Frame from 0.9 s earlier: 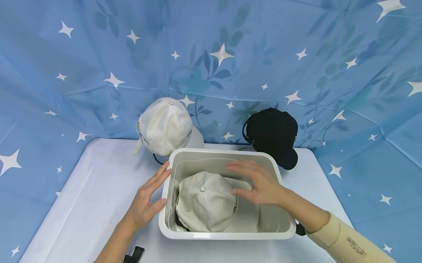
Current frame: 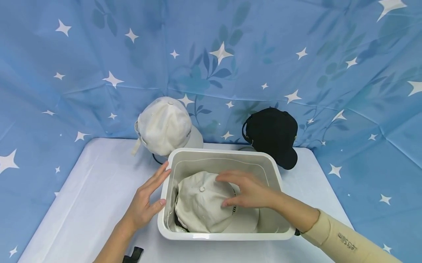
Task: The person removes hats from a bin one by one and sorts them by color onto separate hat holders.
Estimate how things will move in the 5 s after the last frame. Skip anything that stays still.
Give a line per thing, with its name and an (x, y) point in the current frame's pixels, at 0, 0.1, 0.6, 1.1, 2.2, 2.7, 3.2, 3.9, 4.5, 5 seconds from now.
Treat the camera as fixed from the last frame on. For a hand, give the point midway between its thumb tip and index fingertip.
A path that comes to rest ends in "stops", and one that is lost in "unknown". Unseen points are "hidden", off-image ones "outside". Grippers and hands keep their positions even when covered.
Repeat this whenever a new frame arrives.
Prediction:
white baseball cap: (212, 204) (212, 204) (212, 204) (211, 204) (211, 201) (212, 199) (216, 197) (220, 193) (222, 189) (223, 179)
right hand: (222, 194) (222, 195) (224, 198) (227, 197) (228, 189) (231, 185) (237, 183) (244, 177) (248, 169) (251, 161)

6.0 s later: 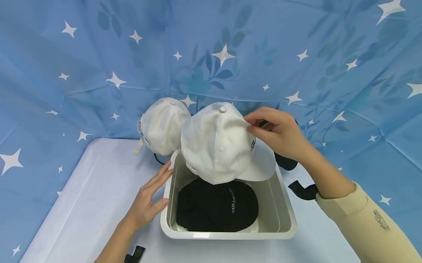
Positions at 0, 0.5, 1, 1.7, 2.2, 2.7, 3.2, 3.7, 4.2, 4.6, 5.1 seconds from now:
white baseball cap: (222, 144) (215, 128) (203, 114) (183, 110) (180, 114) (175, 117) (171, 121) stops
right hand: (251, 127) (244, 108) (232, 96) (210, 92) (203, 97) (198, 101) (190, 105) (190, 111) (193, 115) (197, 112) (206, 111)

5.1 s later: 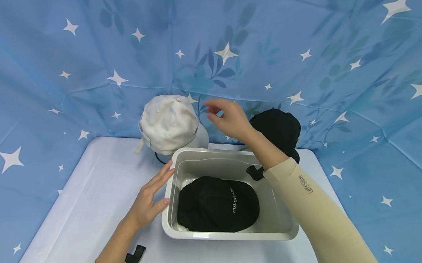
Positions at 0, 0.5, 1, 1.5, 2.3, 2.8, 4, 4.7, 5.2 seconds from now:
right hand: (208, 110) (220, 114) (229, 122) (234, 140) (243, 161) (240, 173) (224, 188) (219, 196) (220, 196)

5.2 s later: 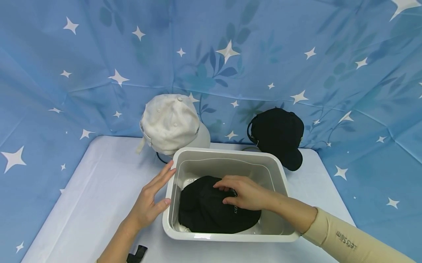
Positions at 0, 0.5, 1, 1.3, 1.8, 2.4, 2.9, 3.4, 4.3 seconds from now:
black baseball cap: (218, 205) (218, 205) (217, 205) (218, 205) (219, 203) (219, 202) (218, 201) (220, 199) (227, 195)
right hand: (221, 196) (225, 198) (227, 197) (227, 196) (228, 192) (230, 189) (233, 188) (238, 185) (251, 178)

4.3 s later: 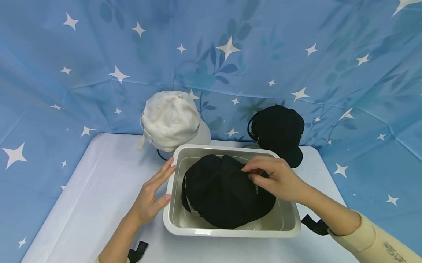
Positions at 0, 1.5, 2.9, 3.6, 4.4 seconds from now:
black baseball cap: (227, 191) (241, 176) (283, 133) (302, 109) (294, 117)
right hand: (251, 175) (274, 156) (330, 108) (349, 82) (328, 95)

